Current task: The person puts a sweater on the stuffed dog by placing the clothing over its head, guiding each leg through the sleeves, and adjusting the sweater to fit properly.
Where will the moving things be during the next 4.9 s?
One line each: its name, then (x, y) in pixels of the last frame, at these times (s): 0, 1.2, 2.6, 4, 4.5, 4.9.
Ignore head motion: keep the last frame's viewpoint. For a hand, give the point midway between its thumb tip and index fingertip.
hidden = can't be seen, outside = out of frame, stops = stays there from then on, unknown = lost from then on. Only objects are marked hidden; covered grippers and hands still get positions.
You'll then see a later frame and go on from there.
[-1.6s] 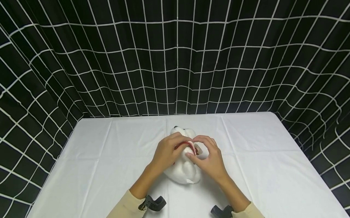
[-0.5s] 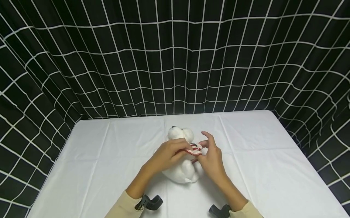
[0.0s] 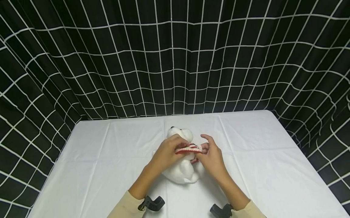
red and white striped sweater: (191, 150) (187, 150) (187, 153) (181, 150) stops
left hand: (195, 146) (192, 147) (191, 149) (176, 143) (179, 142) (179, 144)
right hand: (203, 140) (200, 140) (198, 150) (206, 152) (197, 140) (197, 142)

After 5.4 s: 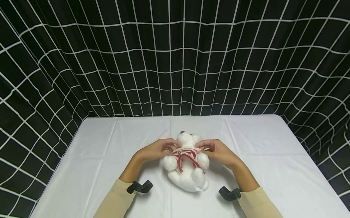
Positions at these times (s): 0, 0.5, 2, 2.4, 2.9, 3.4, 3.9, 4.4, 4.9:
white plush dog: (186, 165) (190, 162) (195, 162) (194, 161) (194, 162) (195, 141) (194, 140) (190, 163) (193, 163)
red and white striped sweater: (187, 153) (191, 150) (195, 150) (195, 148) (194, 150) (196, 146) (192, 146) (191, 149) (194, 150)
left hand: (185, 147) (186, 144) (188, 148) (184, 147) (190, 144) (193, 143) (193, 140) (186, 141) (185, 160)
right hand: (203, 147) (206, 143) (210, 149) (209, 147) (211, 146) (187, 156) (187, 157) (203, 149) (211, 161)

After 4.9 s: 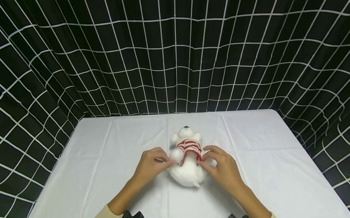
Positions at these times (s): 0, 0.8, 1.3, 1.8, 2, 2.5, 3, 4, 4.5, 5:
red and white striped sweater: (189, 147) (189, 147) (188, 155) (187, 154) (185, 154) (184, 152) (187, 151) (191, 156) (189, 155) (189, 150)
left hand: (180, 157) (184, 160) (169, 161) (172, 153) (181, 142) (185, 139) (181, 136) (178, 159) (183, 142) (180, 144)
right hand: (206, 157) (204, 156) (213, 159) (210, 153) (204, 148) (206, 154) (207, 154) (209, 164) (203, 142) (204, 144)

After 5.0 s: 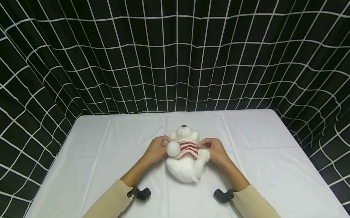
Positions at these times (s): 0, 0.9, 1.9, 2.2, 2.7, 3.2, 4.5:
white plush dog: (186, 156) (185, 149) (181, 163) (181, 161) (183, 163) (183, 166) (186, 159)
red and white striped sweater: (189, 149) (185, 164) (197, 156) (197, 155) (195, 150) (185, 147) (186, 140)
left hand: (180, 143) (183, 147) (184, 147) (181, 149) (179, 149) (171, 152) (190, 148)
right hand: (203, 143) (199, 149) (199, 148) (202, 151) (201, 151) (207, 154) (199, 148)

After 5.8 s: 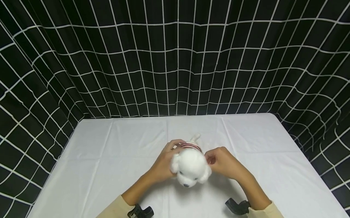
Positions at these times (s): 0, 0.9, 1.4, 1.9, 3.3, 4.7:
white plush dog: (191, 165) (190, 156) (189, 156) (188, 156) stops
red and white striped sweater: (190, 146) (184, 139) (181, 140) (179, 140) (181, 137) (174, 141)
left hand: (192, 157) (189, 150) (187, 151) (182, 148) (190, 147) (180, 158)
right hand: (209, 160) (200, 148) (198, 149) (197, 147) (202, 160) (200, 154)

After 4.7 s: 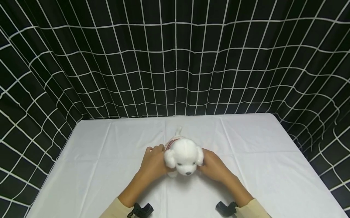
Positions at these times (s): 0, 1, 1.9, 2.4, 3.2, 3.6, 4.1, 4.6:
red and white striped sweater: (172, 142) (175, 141) (177, 140) (166, 143) (174, 139) (169, 142) (166, 145) (165, 147)
left hand: (179, 159) (178, 160) (177, 146) (177, 143) (179, 141) (183, 139) (175, 142) (170, 145)
right hand: (199, 154) (202, 161) (197, 146) (195, 144) (195, 140) (194, 142) (201, 147) (206, 152)

